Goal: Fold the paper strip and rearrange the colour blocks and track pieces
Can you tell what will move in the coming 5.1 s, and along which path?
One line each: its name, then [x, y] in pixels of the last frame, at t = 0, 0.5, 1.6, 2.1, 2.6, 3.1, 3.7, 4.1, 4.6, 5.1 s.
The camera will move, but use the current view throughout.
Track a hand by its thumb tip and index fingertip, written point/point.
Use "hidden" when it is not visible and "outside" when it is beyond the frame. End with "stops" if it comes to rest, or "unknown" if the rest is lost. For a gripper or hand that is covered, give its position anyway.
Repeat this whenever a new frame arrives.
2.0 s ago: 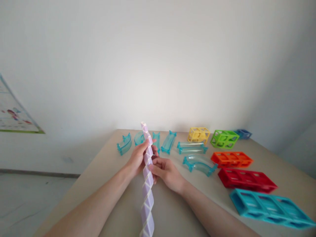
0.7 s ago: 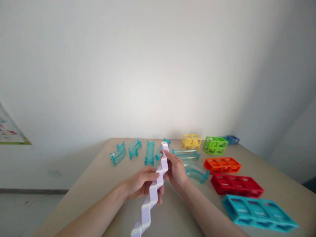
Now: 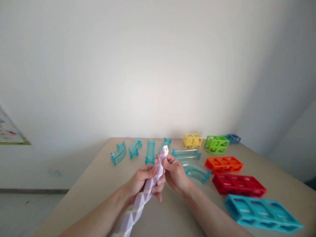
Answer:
lilac and white twist snake strip: [145, 195] [146, 199] [152, 198] [146, 198] [143, 198] [142, 199] [143, 199] [143, 198] [139, 198] [139, 200]
left hand: [158, 166]/[164, 173] [165, 167]/[165, 171] [161, 165]/[166, 173] [159, 162]/[166, 175] [159, 161]/[165, 171] [160, 161]/[164, 168] [160, 164]/[163, 179] [158, 161]/[163, 175] [152, 156]/[161, 167] [153, 157]/[160, 170]
right hand: [163, 158]/[158, 162] [157, 158]/[158, 159] [160, 156]/[159, 158] [164, 152]/[156, 157] [162, 153]/[157, 159] [159, 157]/[159, 161] [164, 153]/[162, 155] [167, 154]/[166, 154] [165, 154]/[160, 154] [167, 153]/[158, 158]

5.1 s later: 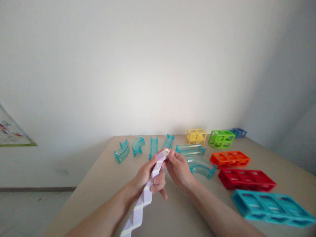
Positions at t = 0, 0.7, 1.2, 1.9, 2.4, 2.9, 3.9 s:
lilac and white twist snake strip: [145, 197] [149, 198] [147, 204] [148, 203] [143, 187] [146, 184] [130, 135]
left hand: [157, 154]/[164, 167] [158, 155]/[167, 170] [162, 160]/[170, 177] [161, 158]/[169, 174] [151, 151]/[158, 148] [151, 149]/[154, 145] [134, 141]/[141, 139]
right hand: [171, 149]/[161, 155] [171, 151]/[167, 161] [171, 154]/[176, 168] [166, 149]/[167, 171] [163, 149]/[160, 163] [144, 178]/[147, 185] [145, 180]/[145, 180]

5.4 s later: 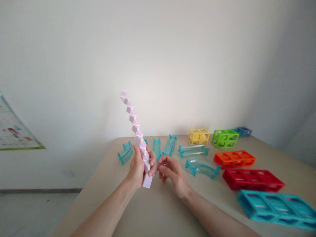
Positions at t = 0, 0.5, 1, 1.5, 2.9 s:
lilac and white twist snake strip: [139, 135] [139, 126] [132, 126] [137, 130] [146, 171]
left hand: [136, 144]/[151, 151] [145, 149]/[154, 162] [142, 148]/[151, 160] [141, 145]/[151, 153] [124, 146]/[118, 148]
right hand: [159, 165]/[159, 165] [151, 180]/[159, 189] [152, 179]/[156, 187] [158, 173]/[158, 172] [153, 191]/[151, 174]

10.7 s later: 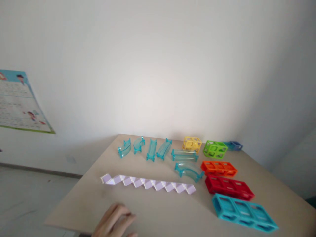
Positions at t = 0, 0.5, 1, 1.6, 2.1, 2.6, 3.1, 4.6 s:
lilac and white twist snake strip: [148, 184] [144, 179] [145, 172] [139, 170] [133, 172] [132, 170] [132, 173] [128, 170]

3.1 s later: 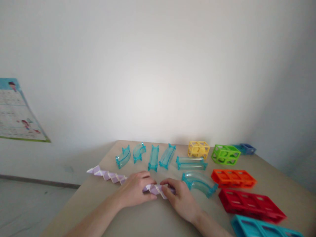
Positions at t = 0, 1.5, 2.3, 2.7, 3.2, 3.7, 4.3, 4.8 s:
lilac and white twist snake strip: [132, 184] [128, 181] [127, 181] [127, 181] [128, 180] [129, 182] [132, 184] [134, 184]
left hand: [155, 195]/[154, 189] [157, 191]/[157, 185] [157, 187]/[157, 183] [158, 187]/[156, 183] [158, 187]/[158, 180] [160, 192]/[157, 189] [158, 202]/[153, 193] [156, 204]/[155, 194]
right hand: [163, 185]/[160, 188] [165, 190]/[162, 189] [162, 185]/[164, 192] [163, 180]/[165, 195] [165, 179]/[164, 196] [161, 179]/[165, 196] [164, 181]/[166, 202] [164, 183]/[167, 203]

